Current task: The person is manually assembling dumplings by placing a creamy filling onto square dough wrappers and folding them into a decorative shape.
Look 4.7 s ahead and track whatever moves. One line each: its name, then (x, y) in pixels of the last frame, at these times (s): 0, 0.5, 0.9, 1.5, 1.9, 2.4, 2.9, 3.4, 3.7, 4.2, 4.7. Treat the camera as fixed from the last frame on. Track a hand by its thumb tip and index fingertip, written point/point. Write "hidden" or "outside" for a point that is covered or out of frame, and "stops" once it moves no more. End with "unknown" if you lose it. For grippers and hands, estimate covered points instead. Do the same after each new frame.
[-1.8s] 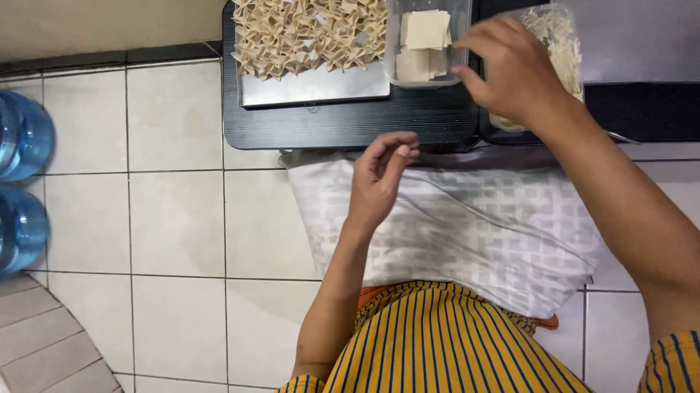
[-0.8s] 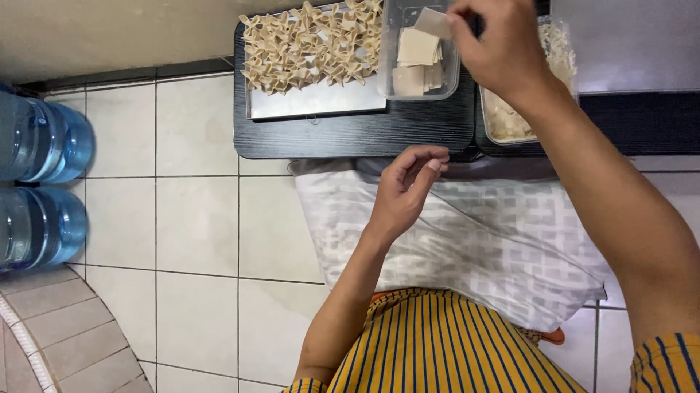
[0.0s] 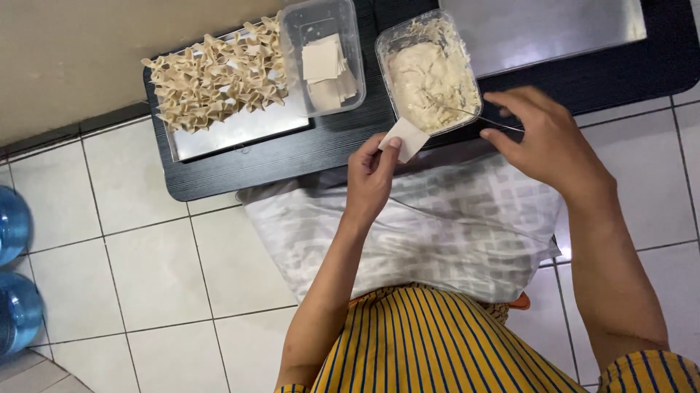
metal fork: (483, 118) (487, 84) (490, 80) (486, 81) (494, 77) (500, 79) (520, 68) (538, 61) (554, 58) (515, 104) (491, 116)
left hand: (396, 140)/(405, 150) (410, 141)/(418, 146) (408, 142)/(418, 146) (407, 142)/(417, 148) (408, 142)/(417, 145) (404, 138)/(415, 137) (404, 138)/(414, 139) (405, 137)/(415, 139) (402, 136)/(410, 145) (394, 136)/(409, 148) (384, 141)/(409, 150)
right hand: (486, 135)/(486, 95) (504, 78)/(491, 86) (514, 75)/(500, 78) (508, 66)/(504, 80) (509, 66)/(494, 76) (518, 65)/(500, 75) (542, 54)/(522, 67) (565, 42)/(541, 55) (581, 38)/(553, 52) (538, 82)/(516, 97) (513, 101)/(492, 109)

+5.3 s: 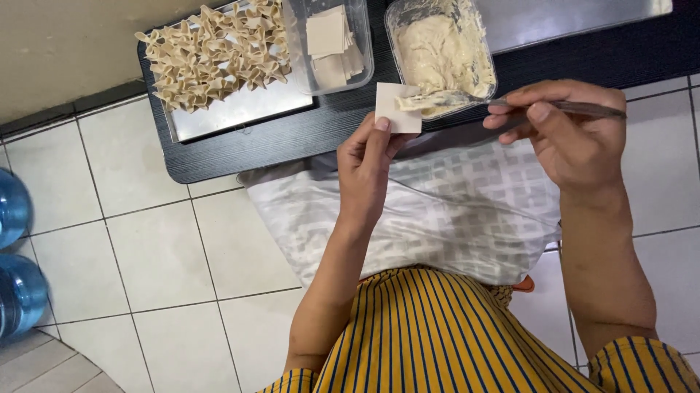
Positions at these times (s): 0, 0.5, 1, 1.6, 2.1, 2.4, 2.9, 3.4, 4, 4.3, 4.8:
metal fork: (503, 103) (506, 124) (504, 110) (501, 113) (492, 120) (488, 121) (495, 124) (505, 129) (515, 120) (499, 132) (493, 129)
left hand: (385, 121)/(410, 119) (379, 119)/(399, 145) (383, 121)/(405, 138) (375, 124)/(403, 134) (374, 126)/(395, 128) (370, 123)/(379, 152) (376, 131)/(389, 110) (377, 124)/(402, 142) (380, 130)/(405, 126) (382, 127)/(405, 142) (368, 129)/(394, 142)
right hand: (530, 108)/(512, 99) (531, 134)/(514, 123) (535, 115)/(512, 109) (518, 119)/(503, 112) (518, 133)/(499, 122) (523, 136)/(499, 126) (524, 137)/(505, 116) (529, 133)/(507, 127) (533, 127)/(515, 111) (521, 148)/(505, 132) (518, 144)/(502, 128)

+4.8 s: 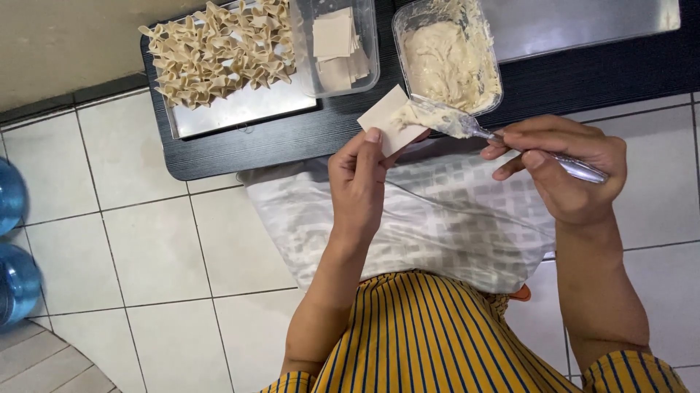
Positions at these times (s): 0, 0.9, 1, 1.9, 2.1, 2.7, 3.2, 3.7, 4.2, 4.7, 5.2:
square dough wrapper: (394, 120) (392, 121) (394, 122) (411, 122) (411, 121) (408, 119) (403, 121) (412, 124) (410, 127) (413, 126) (399, 125)
metal fork: (500, 139) (506, 146) (511, 145) (514, 147) (512, 148) (516, 149) (522, 147) (527, 157) (519, 153) (512, 156) (518, 155)
left hand: (373, 134)/(399, 147) (379, 141)/(402, 151) (380, 141)/(407, 143) (389, 133)/(410, 139) (387, 130)/(406, 150) (386, 130)/(386, 168) (382, 138)/(383, 180) (395, 140)/(386, 179) (390, 139)/(419, 143) (391, 138)/(420, 132) (378, 138)/(392, 169)
right hand: (524, 155)/(508, 138) (527, 161)/(510, 146) (528, 155)/(512, 149) (532, 165)/(518, 150) (548, 174)/(519, 155) (549, 171)/(527, 144) (546, 151)/(531, 144) (544, 178)/(532, 165) (551, 174)/(529, 158) (550, 175)/(527, 156) (539, 166)/(522, 157)

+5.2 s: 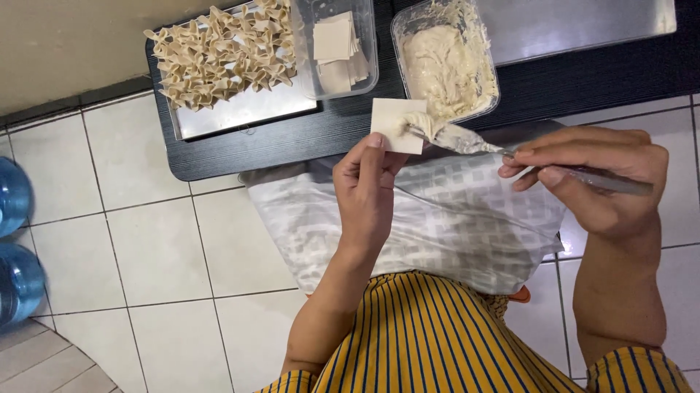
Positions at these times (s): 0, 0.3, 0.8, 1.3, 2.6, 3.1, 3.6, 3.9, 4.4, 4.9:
square dough wrapper: (398, 126) (403, 121) (414, 127) (407, 129) (410, 130) (412, 135) (395, 131) (392, 132) (392, 124) (408, 138)
metal fork: (515, 156) (526, 152) (522, 156) (516, 156) (527, 157) (516, 158) (513, 164) (519, 162) (520, 162) (529, 162)
left hand: (377, 139)/(391, 169) (388, 144)/(414, 131) (393, 136)/(402, 167) (387, 139)/(412, 147) (392, 141)/(421, 137) (392, 140)/(413, 159) (376, 142)/(401, 137) (372, 144)/(394, 138) (381, 147)/(404, 129) (397, 146)/(410, 169)
right hand: (536, 166)/(519, 158) (541, 160)/(531, 144) (540, 178)/(526, 163) (543, 174)/(522, 166) (548, 173)/(535, 157) (563, 180)/(526, 169) (546, 180)/(532, 161) (551, 178)/(537, 162) (546, 176)/(539, 162) (555, 182)/(544, 171)

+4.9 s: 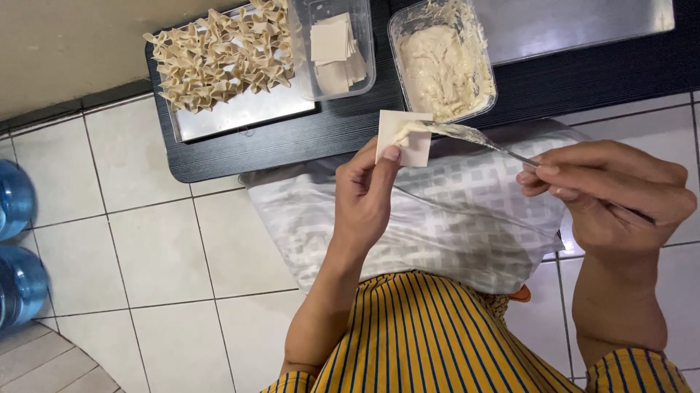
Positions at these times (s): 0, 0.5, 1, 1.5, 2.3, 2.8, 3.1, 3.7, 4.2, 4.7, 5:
metal fork: (525, 162) (515, 163) (512, 165) (518, 166) (544, 148) (530, 154) (529, 151) (520, 165) (528, 165) (542, 144) (533, 152)
left hand: (393, 147)/(407, 170) (374, 143)/(409, 133) (386, 144)/(416, 144) (384, 144)/(417, 142) (383, 148)/(414, 140) (389, 145)/(417, 150) (389, 144)/(420, 141) (378, 141)/(407, 127) (374, 142)/(400, 125) (388, 140)/(415, 143) (384, 142)/(402, 138)
right hand: (550, 182)/(540, 171) (540, 178)/(529, 174) (535, 184)/(532, 167) (552, 185)/(530, 170) (585, 155)/(557, 134) (559, 173)/(541, 158) (585, 189)/(544, 158) (552, 185)/(541, 156) (563, 185)/(547, 171) (590, 152)/(560, 144) (568, 161)/(545, 154)

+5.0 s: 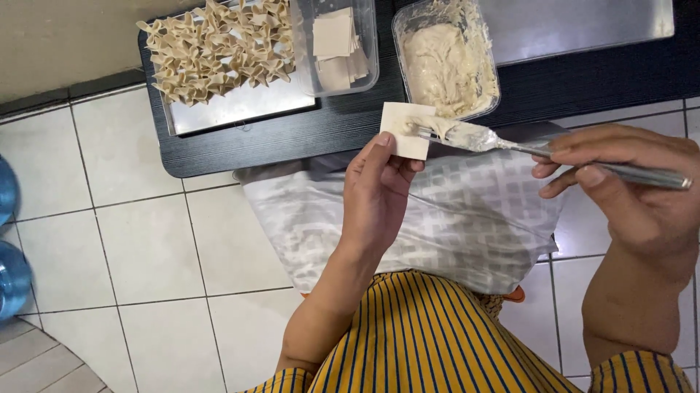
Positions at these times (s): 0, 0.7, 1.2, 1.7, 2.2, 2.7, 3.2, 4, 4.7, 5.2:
metal fork: (542, 153) (547, 150) (529, 164) (531, 166) (551, 160) (546, 160) (541, 165) (531, 166) (540, 160) (550, 153)
left hand: (390, 139)/(409, 136) (396, 141)/(418, 150) (383, 134)/(407, 123) (392, 139)/(415, 138) (389, 135)/(413, 130) (396, 144)/(419, 134) (394, 143)/(418, 141) (407, 154)/(431, 144) (386, 132)/(417, 132) (397, 144)/(430, 141)
right hand: (578, 162)/(554, 155) (583, 163)/(563, 153) (559, 195)/(546, 178) (566, 183)/(555, 170) (595, 174)/(575, 160) (586, 182)/(569, 162) (574, 187)/(552, 174) (566, 190)/(547, 184) (580, 177)/(565, 166) (599, 167)/(579, 157)

